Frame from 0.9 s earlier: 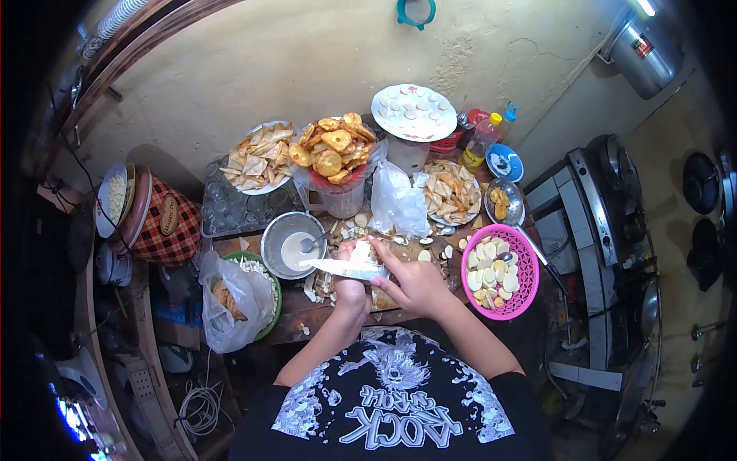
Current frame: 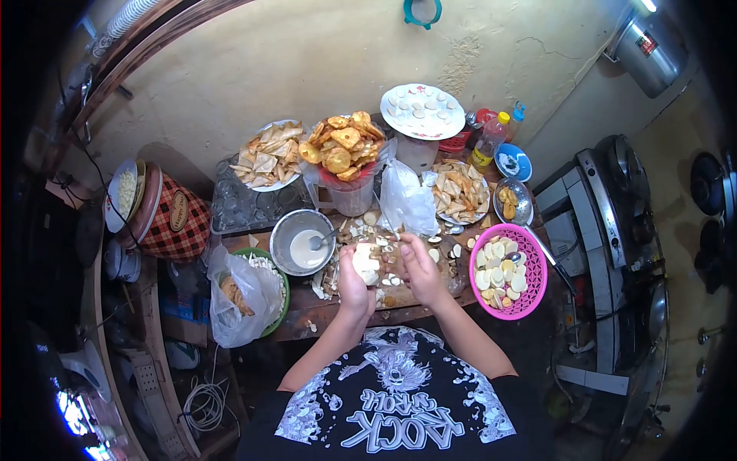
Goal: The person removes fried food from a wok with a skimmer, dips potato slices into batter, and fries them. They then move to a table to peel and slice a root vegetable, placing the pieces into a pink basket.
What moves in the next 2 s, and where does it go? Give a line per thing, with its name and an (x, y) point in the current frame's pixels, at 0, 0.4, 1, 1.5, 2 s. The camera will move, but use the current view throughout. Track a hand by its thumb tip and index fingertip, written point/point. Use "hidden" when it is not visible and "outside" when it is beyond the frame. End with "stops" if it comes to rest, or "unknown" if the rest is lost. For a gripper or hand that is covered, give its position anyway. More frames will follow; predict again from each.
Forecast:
kitchen knife: (394, 239) (365, 267) (367, 259) (362, 265) (359, 267)
right hand: (400, 252)/(397, 238) (385, 280)/(390, 240) (389, 275)/(390, 247) (380, 281)/(386, 245) (382, 283)/(384, 250)

